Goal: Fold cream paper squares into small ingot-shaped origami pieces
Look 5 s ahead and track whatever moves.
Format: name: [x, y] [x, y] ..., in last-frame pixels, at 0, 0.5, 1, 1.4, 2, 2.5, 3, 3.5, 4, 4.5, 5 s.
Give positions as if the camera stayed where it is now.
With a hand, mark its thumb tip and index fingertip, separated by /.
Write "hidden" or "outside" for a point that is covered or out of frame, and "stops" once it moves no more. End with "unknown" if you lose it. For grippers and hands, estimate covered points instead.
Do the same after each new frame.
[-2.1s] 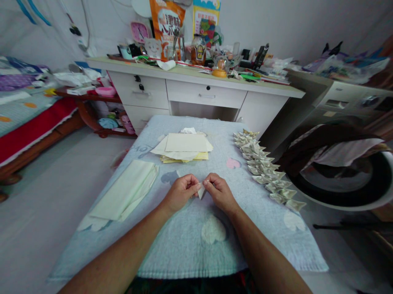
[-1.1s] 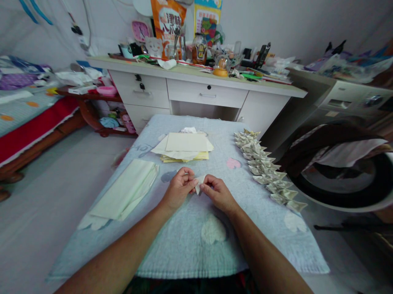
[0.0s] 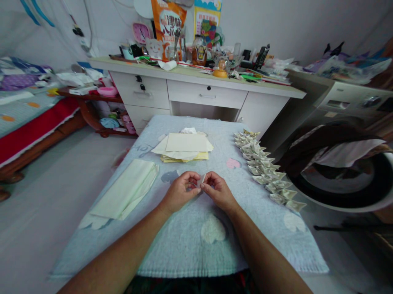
left hand: [201, 189]/[200, 180] [202, 190]/[200, 181] [201, 189]/[200, 180] [200, 188]/[199, 180] [196, 183]/[196, 179] [200, 187]/[196, 176] [202, 189]/[199, 184] [203, 190]/[198, 190] [202, 189]/[199, 194] [202, 190]/[198, 196] [202, 186]/[200, 189]
right hand: [201, 185]/[205, 185] [201, 186]/[205, 185] [201, 186]/[205, 185] [201, 186]/[204, 183] [205, 186]/[198, 181] [206, 185]/[200, 176] [202, 185]/[204, 186] [201, 186]/[203, 187] [202, 185]/[204, 187] [202, 184]/[204, 188] [201, 185]/[204, 191]

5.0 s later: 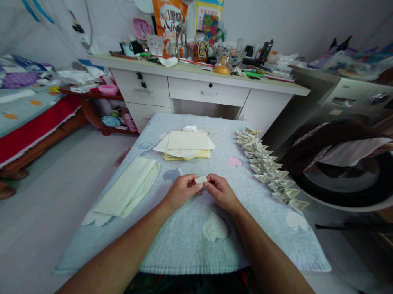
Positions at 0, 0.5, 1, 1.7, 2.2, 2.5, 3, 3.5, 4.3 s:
small folded cream paper piece: [201, 180] [201, 183] [201, 187] [202, 190] stops
left hand: [204, 184]/[201, 187] [202, 184]/[200, 185] [200, 185]/[200, 183] [199, 192]/[204, 189] [202, 193]/[204, 190] [201, 193]/[203, 190] [201, 192]/[201, 191] [197, 189]/[200, 192] [197, 189]/[200, 192]
right hand: [203, 184]/[206, 189] [202, 185]/[204, 189] [204, 185]/[207, 192] [209, 192]/[204, 190] [205, 192]/[203, 190] [204, 192]/[202, 192] [204, 193]/[202, 192] [203, 193]/[203, 193] [201, 191]/[202, 194]

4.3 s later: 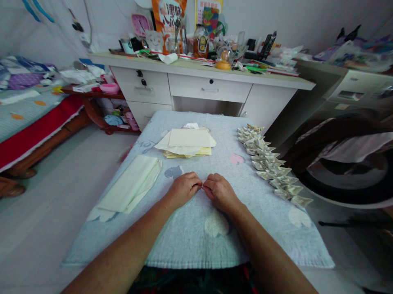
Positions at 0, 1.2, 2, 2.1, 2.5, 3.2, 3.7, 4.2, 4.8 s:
right hand: [202, 188]/[204, 191] [209, 188]/[209, 190] [212, 186]/[209, 190] [216, 187]/[211, 189] [212, 188]/[210, 189] [209, 186]/[209, 188] [210, 183]/[209, 187] [207, 185]/[207, 185] [206, 182]/[207, 185]

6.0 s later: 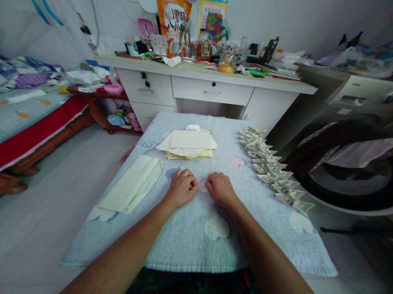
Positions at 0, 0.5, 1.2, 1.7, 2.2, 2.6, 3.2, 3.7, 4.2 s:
left hand: [194, 187]/[196, 188] [202, 185]/[199, 186] [201, 185]/[199, 185] [203, 187]/[200, 185] [204, 187]/[202, 185] [204, 185]/[206, 182] [205, 186]/[205, 185] stops

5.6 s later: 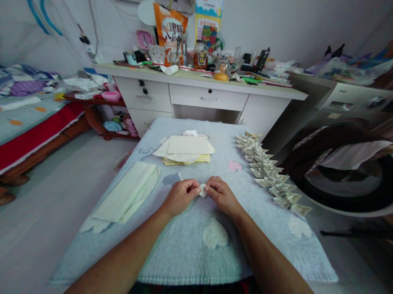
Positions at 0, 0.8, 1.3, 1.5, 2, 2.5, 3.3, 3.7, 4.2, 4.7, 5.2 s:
left hand: [201, 189]/[198, 195] [202, 190]/[200, 187] [203, 190]/[200, 192] [204, 193]/[200, 193] [202, 190]/[198, 188] [197, 190]/[199, 193] [200, 197]/[201, 199] [200, 197]/[202, 198] [199, 196]/[201, 199] [201, 195]/[201, 197] [200, 193]/[199, 196]
right hand: [203, 186]/[206, 196] [201, 189]/[206, 194] [204, 187]/[206, 193] [203, 188]/[206, 194] [201, 189]/[204, 191] [208, 192]/[203, 189] [208, 195]/[203, 195] [205, 195]/[203, 198] [205, 197]/[202, 197] [204, 196]/[202, 197] [203, 194]/[205, 195]

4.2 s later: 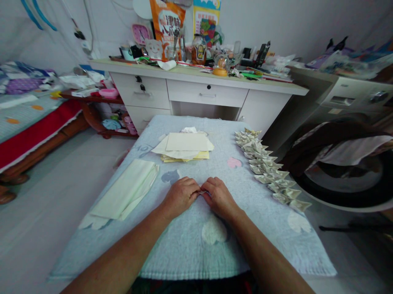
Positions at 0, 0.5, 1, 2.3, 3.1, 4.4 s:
small folded cream paper piece: [201, 192] [202, 191] [202, 190] [201, 188] [202, 189] [203, 183]
left hand: [198, 193]/[200, 195] [200, 191]/[200, 194] [199, 190]/[199, 192] [197, 189]/[196, 188] [199, 191]/[199, 190] [202, 186]/[200, 187]
right hand: [204, 193]/[201, 193] [203, 192]/[201, 193] [202, 190]/[205, 191] [203, 186]/[204, 184] [203, 190]/[202, 188] [203, 186]/[204, 183]

